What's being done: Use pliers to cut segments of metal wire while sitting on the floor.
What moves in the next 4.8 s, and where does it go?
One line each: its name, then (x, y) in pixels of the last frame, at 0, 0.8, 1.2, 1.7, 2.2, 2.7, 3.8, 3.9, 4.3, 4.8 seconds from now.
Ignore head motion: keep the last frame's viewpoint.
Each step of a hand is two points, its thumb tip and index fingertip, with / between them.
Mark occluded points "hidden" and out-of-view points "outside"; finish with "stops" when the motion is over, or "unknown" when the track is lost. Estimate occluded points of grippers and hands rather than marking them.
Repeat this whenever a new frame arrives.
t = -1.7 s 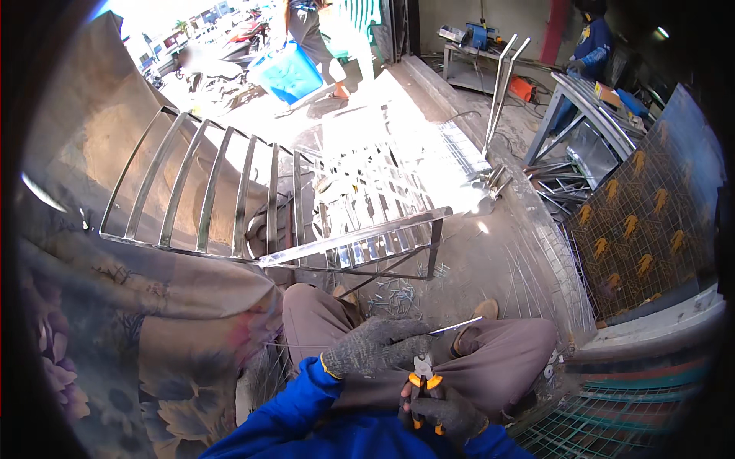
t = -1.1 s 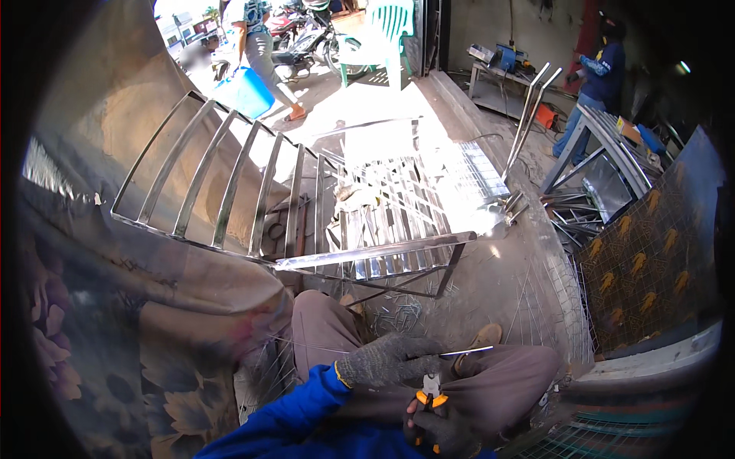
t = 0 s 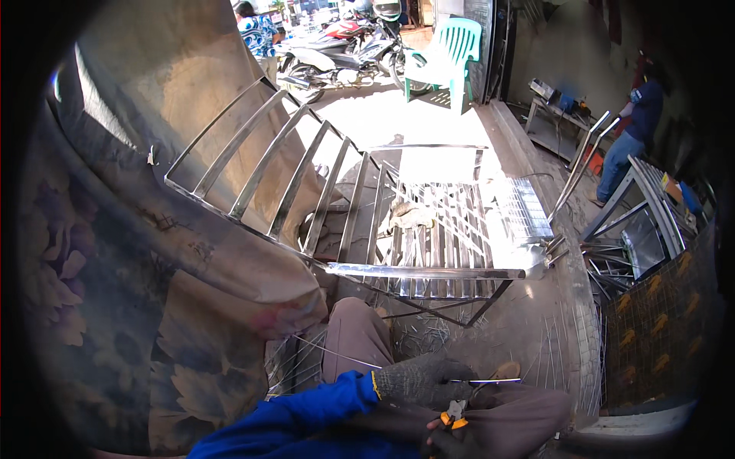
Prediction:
pliers with orange and black handles: (454, 422) (452, 429) (453, 425) (456, 421) (453, 417) (451, 418) (452, 424) (452, 425) (458, 432) (453, 438)
left hand: (464, 395)/(472, 381) (463, 399)/(473, 383) (466, 393)/(469, 384) (467, 390)/(470, 380) (467, 384)/(471, 376) (459, 390)/(466, 377) (462, 394)/(469, 382) (464, 395)/(471, 381) (467, 401)/(474, 382) (462, 412)/(468, 396)
right hand: (436, 433)/(434, 427) (438, 450)/(424, 435) (437, 440)/(430, 431) (439, 436)/(438, 431) (443, 424)/(435, 428) (447, 428)/(431, 428) (441, 426)/(437, 441) (442, 423)/(439, 441) (447, 423)/(441, 438) (445, 431)/(436, 448)

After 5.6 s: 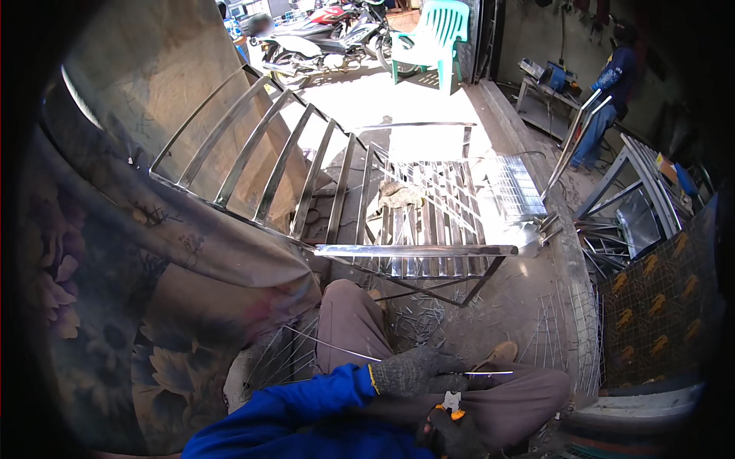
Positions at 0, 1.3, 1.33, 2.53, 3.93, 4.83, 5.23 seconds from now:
pliers with orange and black handles: (449, 414) (458, 398) (456, 399) (455, 409) stops
long thin metal wire: (393, 363) (408, 340) (409, 340) (386, 358) (387, 360) (391, 362) (378, 364)
left hand: (456, 387)/(466, 370) (435, 349)/(435, 345) (435, 349)/(435, 345) (463, 376)/(472, 361) (461, 377)/(469, 366) (462, 374)/(468, 368) (463, 381)/(464, 375)
right hand: (436, 412)/(432, 423) (448, 407)/(440, 392) (445, 408)/(435, 396) (444, 416)/(430, 407) (434, 417)/(426, 409) (436, 412)/(431, 420) (436, 413)/(429, 420)

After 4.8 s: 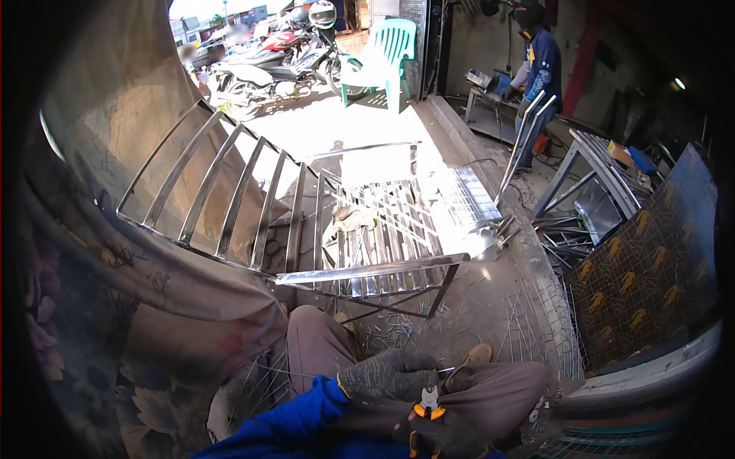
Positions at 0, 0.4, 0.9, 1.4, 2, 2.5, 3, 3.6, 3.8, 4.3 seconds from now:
long thin metal wire: (362, 378) (350, 381) (350, 380) (346, 369) stops

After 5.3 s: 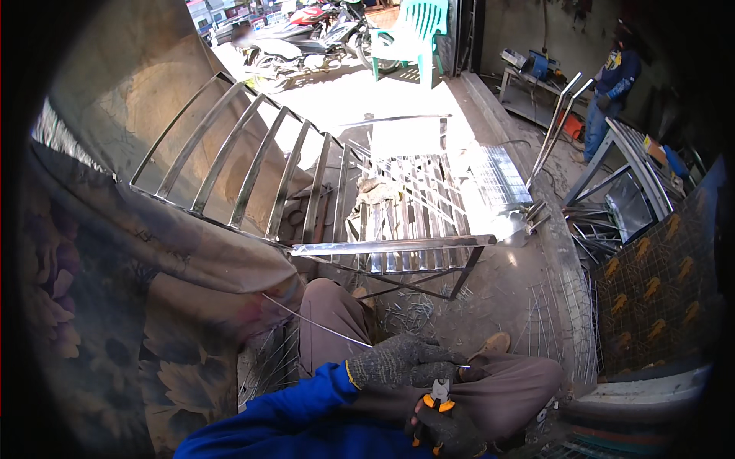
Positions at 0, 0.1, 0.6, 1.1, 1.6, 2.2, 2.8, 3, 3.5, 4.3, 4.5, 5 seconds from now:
pliers with orange and black handles: (439, 404) (438, 403) (428, 399) (426, 400) (434, 402) (435, 403) (436, 408) (437, 407) (432, 405) (434, 402) (433, 412) (453, 382)
left hand: (442, 374)/(457, 356) (444, 373)/(460, 357) (442, 370)/(458, 349) (432, 378)/(458, 358) (432, 380)/(457, 357) (438, 379)/(460, 359) (434, 384)/(450, 364) (435, 383)/(449, 363) (438, 379)/(450, 359) (428, 378)/(442, 362) (430, 379)/(442, 363) (427, 328)/(437, 311)
right hand: (418, 416)/(411, 420) (422, 408)/(412, 410) (416, 402)/(407, 416) (413, 406)/(405, 415) (411, 403)/(404, 414) (417, 404)/(414, 415) (422, 410)/(422, 422) (420, 407)/(420, 417) (416, 409)/(415, 420) (419, 405)/(422, 408) (412, 412)/(412, 424) (432, 386)/(411, 383)

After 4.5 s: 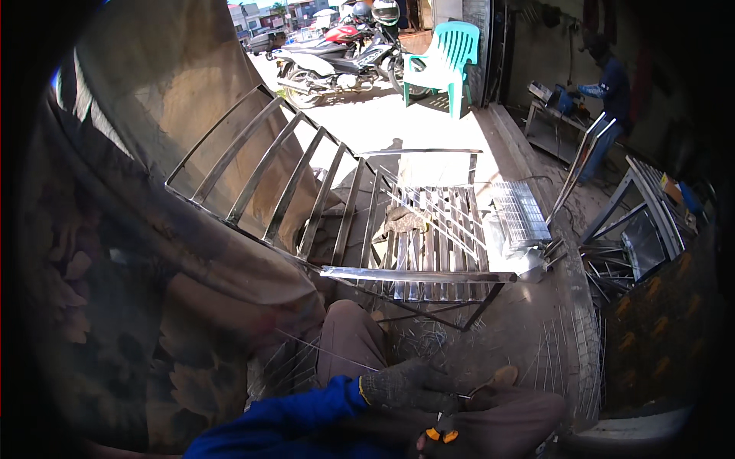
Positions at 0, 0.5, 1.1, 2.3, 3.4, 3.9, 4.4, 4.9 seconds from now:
pliers with orange and black handles: (441, 435) (462, 409) (463, 415) hidden hidden hidden hidden hidden
long thin metal wire: (371, 368) (389, 357) (393, 299) (381, 224) (340, 230) (348, 229) (361, 223) (362, 206)
left hand: (442, 404)/(455, 390) (446, 356)/(457, 341) (408, 298)/(416, 287) (360, 249)/(371, 229) (270, 178)/(278, 152) (288, 195)/(299, 184) (338, 214)/(359, 205) (361, 216)/(382, 210)
right hand: (422, 434)/(419, 445) (442, 411)/(422, 407) (454, 420)/(446, 409) outside (436, 390)/(445, 370) (414, 423)/(424, 393) (423, 411)/(440, 388) (420, 414)/(441, 387)

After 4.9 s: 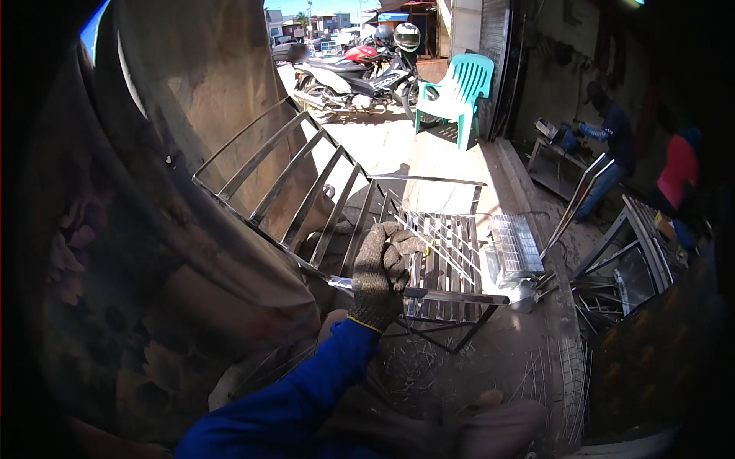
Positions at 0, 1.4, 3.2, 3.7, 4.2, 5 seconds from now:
left hand: (378, 232)/(397, 228) (413, 228)/(429, 230) (429, 242)/(426, 237) (429, 239)/(430, 240) (420, 233)/(420, 232) (437, 200)/(446, 213)
right hand: (410, 423)/(432, 398) (447, 400)/(455, 397) (463, 368)/(461, 368) (465, 366)/(460, 373) (457, 369)/(455, 372) (461, 365)/(459, 366)

